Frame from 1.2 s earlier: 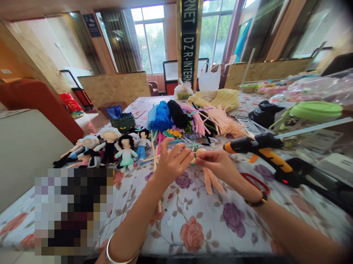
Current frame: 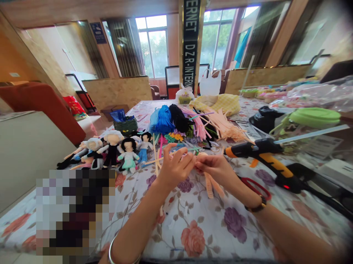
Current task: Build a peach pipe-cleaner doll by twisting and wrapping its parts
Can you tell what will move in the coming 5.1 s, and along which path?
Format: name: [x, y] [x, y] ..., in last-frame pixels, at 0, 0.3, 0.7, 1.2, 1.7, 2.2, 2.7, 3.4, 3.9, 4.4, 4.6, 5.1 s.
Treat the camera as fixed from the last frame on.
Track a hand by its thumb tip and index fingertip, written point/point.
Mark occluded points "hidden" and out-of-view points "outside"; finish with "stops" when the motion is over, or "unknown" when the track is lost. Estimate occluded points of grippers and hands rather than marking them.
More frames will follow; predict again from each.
right hand: [194, 164]/[197, 170] [199, 155]/[196, 161] [202, 152]/[199, 155] [201, 154]/[199, 158] [196, 161]/[199, 169] [200, 154]/[197, 159] [196, 161]/[198, 167] [202, 154]/[200, 158] [196, 166]/[202, 172] [201, 155]/[199, 159] [200, 155]/[199, 161] [196, 162]/[199, 168]

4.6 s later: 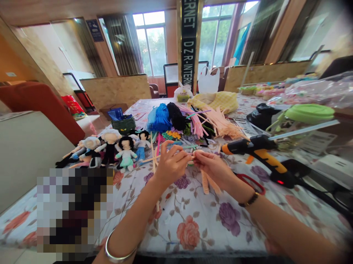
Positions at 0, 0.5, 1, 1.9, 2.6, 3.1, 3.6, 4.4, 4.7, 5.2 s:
left hand: [189, 157]/[194, 158] [189, 157]/[190, 159] [189, 158]/[191, 160] [191, 156]/[193, 161] [194, 156]/[192, 160] [192, 157]/[193, 148] [194, 158]/[198, 158] [192, 155]/[190, 155] [190, 155]/[192, 154] [190, 154]/[193, 156]
right hand: [195, 153]/[195, 158] [192, 160]/[194, 165] [194, 155]/[194, 158] [192, 158]/[194, 163] [194, 152]/[191, 159] [192, 156]/[192, 161] [194, 160]/[194, 166] [193, 157]/[188, 154] [193, 156]/[187, 155] [193, 157]/[186, 156]

